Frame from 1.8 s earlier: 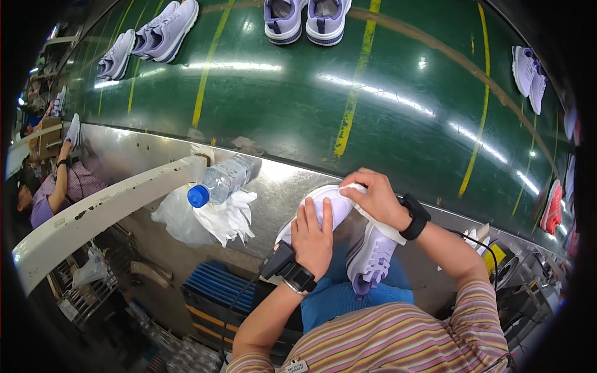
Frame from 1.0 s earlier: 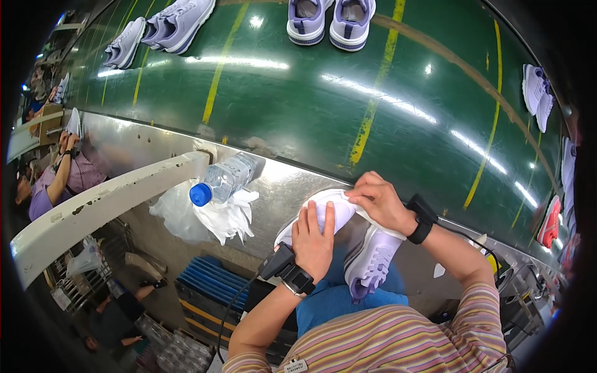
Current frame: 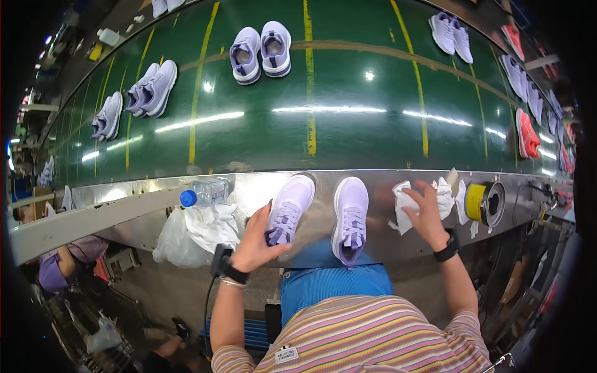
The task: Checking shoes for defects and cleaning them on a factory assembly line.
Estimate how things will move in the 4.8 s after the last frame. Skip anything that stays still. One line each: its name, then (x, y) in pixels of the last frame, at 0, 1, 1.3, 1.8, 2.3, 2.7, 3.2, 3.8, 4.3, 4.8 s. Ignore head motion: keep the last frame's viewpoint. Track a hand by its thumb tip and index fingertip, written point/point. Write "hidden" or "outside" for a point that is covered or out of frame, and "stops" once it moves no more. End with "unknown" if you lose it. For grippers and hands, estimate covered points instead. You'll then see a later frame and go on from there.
lavender sneaker (left foot): (290, 210) (303, 217) (304, 219) (302, 218) (295, 222) (295, 219) (293, 218) (286, 217) (282, 219) (294, 214)
lavender sneaker (right foot): (350, 218) (357, 220) (352, 223) (351, 222) (349, 226) (348, 226) (350, 230) (347, 233) (351, 228) (331, 218)
left hand: (286, 246)/(266, 203) (289, 237)/(298, 231) (290, 241)/(297, 234) (290, 237)/(298, 227) (283, 234)/(294, 226) (281, 231)/(293, 222) (286, 235)/(284, 214) (270, 238)/(263, 204) (268, 243)/(248, 210) (293, 242)/(268, 214)
right hand: (406, 208)/(408, 188) (362, 239)/(358, 224) (360, 242)/(355, 226) (361, 237)/(355, 226) (361, 236)/(355, 226) (362, 233)/(354, 223) (356, 246)/(356, 220) (355, 246)/(360, 213) (361, 243)/(377, 212) (334, 241)/(359, 210)

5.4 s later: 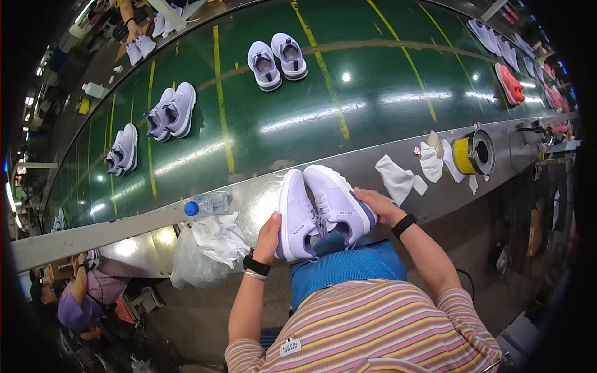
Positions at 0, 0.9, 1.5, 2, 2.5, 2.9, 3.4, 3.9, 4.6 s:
lavender sneaker (left foot): (296, 215) (281, 207) (275, 218) (286, 232) (256, 242) stops
lavender sneaker (right foot): (339, 202) (334, 191) (323, 212) stops
white wiping cloth: (396, 179) (396, 179) (396, 179) (386, 180) (296, 201) (261, 210) (264, 188) (237, 176) (236, 183)
clear plastic bottle with blue cap: (208, 205) (208, 205) (208, 205) (208, 205) (208, 205) (208, 205) (206, 212) (194, 178) (183, 186)
left hand: (276, 213)/(283, 211) (259, 201)/(280, 200) (249, 217)/(263, 210) (275, 240)/(268, 224) (258, 225)/(241, 206) (259, 205)/(254, 200) (217, 212)/(186, 213) (212, 189)/(204, 160) (199, 193)/(201, 171)
right hand: (354, 188)/(344, 196) (357, 176)/(341, 183) (357, 192)/(360, 180) (386, 167)/(386, 165) (304, 183)/(296, 184) (260, 201)/(253, 194) (259, 175)/(254, 171) (228, 161)/(227, 159) (223, 172)/(225, 171)

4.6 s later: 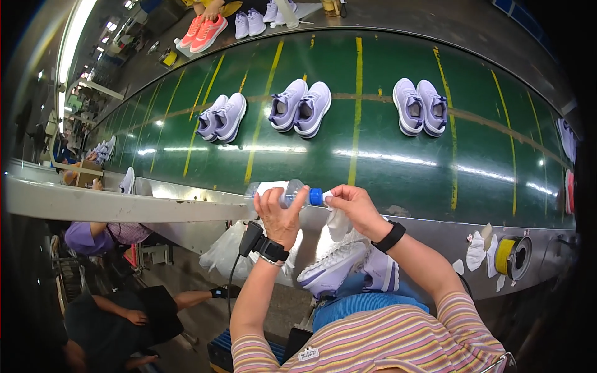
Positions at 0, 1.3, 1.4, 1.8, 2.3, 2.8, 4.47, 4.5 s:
lavender sneaker (left foot): (331, 269) (312, 284) (315, 295) (332, 297) (309, 287) (306, 290) (289, 290) (289, 290)
white wiping cloth: (337, 216) (345, 282) (348, 293) (365, 291) (334, 280) (321, 264) (310, 281) (309, 280)
clear plastic bottle with blue cap: (283, 195) (254, 218) stops
left hand: (291, 205)/(305, 189) (283, 269)/(285, 254) (292, 272)/(298, 256) (312, 278)/(334, 246) (314, 258)/(335, 241) (308, 249)/(323, 245) (285, 259)/(303, 245) (285, 258)/(302, 245)
right hand: (326, 199)/(327, 198) (330, 264)/(329, 263) (335, 274)/(335, 272) (362, 280)/(362, 277) (325, 271)/(326, 267) (319, 270)/(321, 265) (309, 266)/(307, 261) (309, 267)/(306, 261)

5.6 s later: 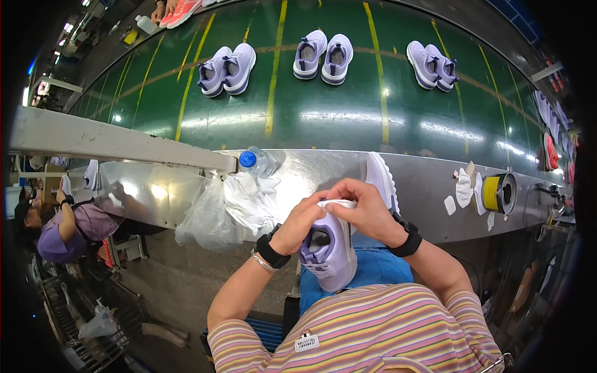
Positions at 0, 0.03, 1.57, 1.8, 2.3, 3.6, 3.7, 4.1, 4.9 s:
lavender sneaker (left foot): (328, 248) (328, 248) (310, 248) (309, 246) (297, 242) (286, 194) (327, 190) stops
white wiping cloth: (338, 204) (337, 205) (336, 236) (344, 223) (331, 227) (384, 234) (396, 227) (422, 233) (431, 233)
pair of lavender sneakers: (432, 66) (432, 66) (432, 66) (432, 66) (432, 66) (432, 66) (432, 66) (432, 66) (518, 138)
left hand: (321, 212)/(334, 195) (321, 213)/(335, 196) (289, 221)/(306, 200) (285, 222)/(304, 197) (275, 217)/(287, 185) (271, 224)/(259, 202) (301, 212)/(296, 188) (430, 119)/(442, 95) (524, 155)/(517, 141)
right hand: (332, 208)/(330, 202) (331, 209)/(330, 203) (329, 234)/(331, 228) (345, 215)/(345, 210) (322, 219)/(320, 218) (396, 209)/(393, 209) (407, 204)/(404, 204) (430, 216)/(427, 215) (433, 223)/(429, 220)

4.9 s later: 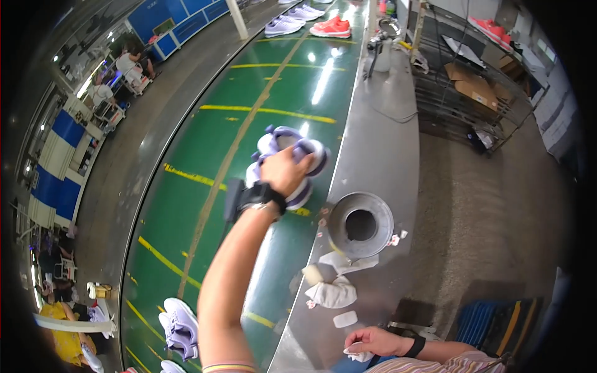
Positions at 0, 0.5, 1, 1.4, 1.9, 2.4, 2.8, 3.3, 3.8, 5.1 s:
lavender sneaker (right foot): outside outside outside outside outside outside outside outside outside (315, 357)
white wiping cloth: (357, 352) (386, 317) (389, 320) (391, 344) (402, 327) (383, 337) (365, 360) (367, 355) outside (336, 363)
pair of lavender sneakers: (287, 163) (369, 154) (374, 144) stops
pair of lavender sneakers: (181, 328) (181, 328) (197, 296) (193, 293) (320, 286) (338, 283) stops
pair of lavender sneakers: (171, 367) (171, 367) (171, 367) (171, 367) (171, 367) (171, 367) (194, 338) (192, 336) outside outside
left hand: (312, 158)/(294, 159) (408, 174)/(405, 169) (228, 302)/(209, 293) (212, 303)/(200, 299) (356, 301)/(347, 296) (234, 358)/(217, 350) (212, 356)/(206, 357) (209, 352)/(196, 347) outside (318, 359)/(301, 359)
right hand: (349, 349)/(345, 349) (382, 311)/(380, 311) (385, 307)/(384, 306) (389, 337)/(386, 334) (400, 318)/(398, 315) (375, 329)/(376, 322) (357, 350)/(354, 349) (359, 346)/(356, 345) outside/(330, 372) (323, 360)/(322, 358)

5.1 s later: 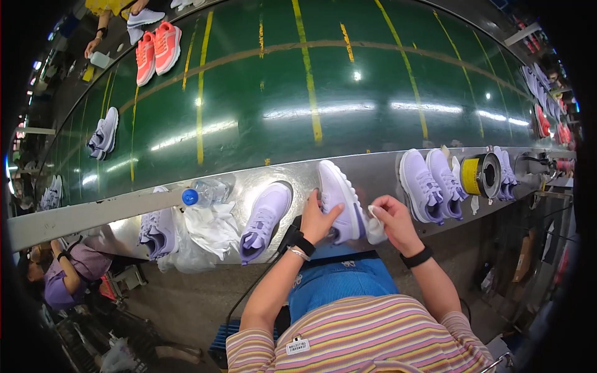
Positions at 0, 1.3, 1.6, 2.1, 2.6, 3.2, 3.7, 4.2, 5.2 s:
lavender sneaker (right foot): (340, 202) (335, 221) stops
white wiping cloth: (375, 225) (341, 182) (337, 178) (345, 185) (338, 182) (337, 182) (343, 190) (337, 187) (335, 185)
left hand: (339, 207)/(316, 192) (337, 226)/(314, 203) stops
right hand: (372, 210)/(371, 208) (335, 186)/(335, 183) (329, 181)/(330, 179) (335, 187)/(337, 186) (332, 186)/(333, 185) (331, 187)/(331, 185) (333, 192)/(334, 189) (333, 188)/(334, 186) (331, 188)/(331, 183)

